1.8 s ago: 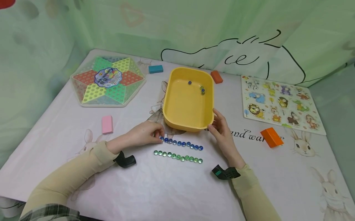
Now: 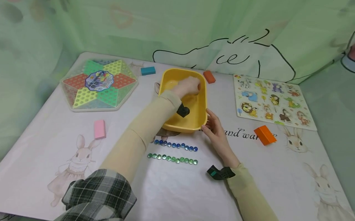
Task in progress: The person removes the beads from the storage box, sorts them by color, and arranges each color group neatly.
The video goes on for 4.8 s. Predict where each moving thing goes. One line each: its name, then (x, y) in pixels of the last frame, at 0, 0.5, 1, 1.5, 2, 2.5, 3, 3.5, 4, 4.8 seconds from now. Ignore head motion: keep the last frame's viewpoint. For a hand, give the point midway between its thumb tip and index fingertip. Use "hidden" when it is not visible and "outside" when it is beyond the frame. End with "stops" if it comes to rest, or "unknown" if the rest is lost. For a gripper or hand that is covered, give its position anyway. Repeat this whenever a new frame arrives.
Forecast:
green glass bead: hidden hidden (196, 91) (178, 115) (154, 137) (145, 153) stops
left hand: (206, 90) (203, 93) (201, 98) (184, 116) (161, 137) (152, 152) (153, 154) (155, 141) (205, 94) (203, 95)

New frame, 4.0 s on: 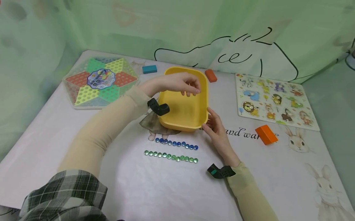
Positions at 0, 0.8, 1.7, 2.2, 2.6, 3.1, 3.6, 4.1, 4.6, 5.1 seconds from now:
blue glass bead: (197, 91) (198, 94) (174, 107) (139, 140) (140, 147) (151, 137) stops
green glass bead: (193, 87) (193, 87) (193, 87) (193, 87) (193, 87) (193, 87) (193, 87) (193, 87) (193, 87) (198, 123)
left hand: (206, 93) (205, 94) (181, 108) (148, 140) (148, 147) (160, 139) (161, 137) (187, 117) (205, 117) (205, 123)

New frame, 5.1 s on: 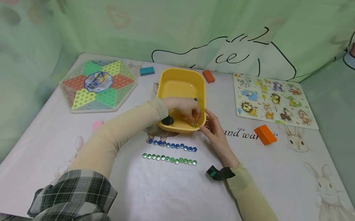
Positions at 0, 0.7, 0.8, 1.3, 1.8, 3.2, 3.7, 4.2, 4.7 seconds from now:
green glass bead: (195, 125) (194, 117) (195, 111) (149, 133) (139, 153) stops
left hand: (203, 124) (201, 116) (201, 111) (156, 132) (146, 153) (198, 104) (205, 98) (203, 105) (200, 105)

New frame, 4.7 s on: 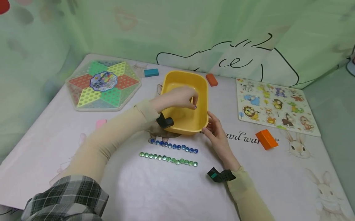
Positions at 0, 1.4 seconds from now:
blue glass bead: (195, 107) (148, 139)
left hand: (202, 108) (156, 140)

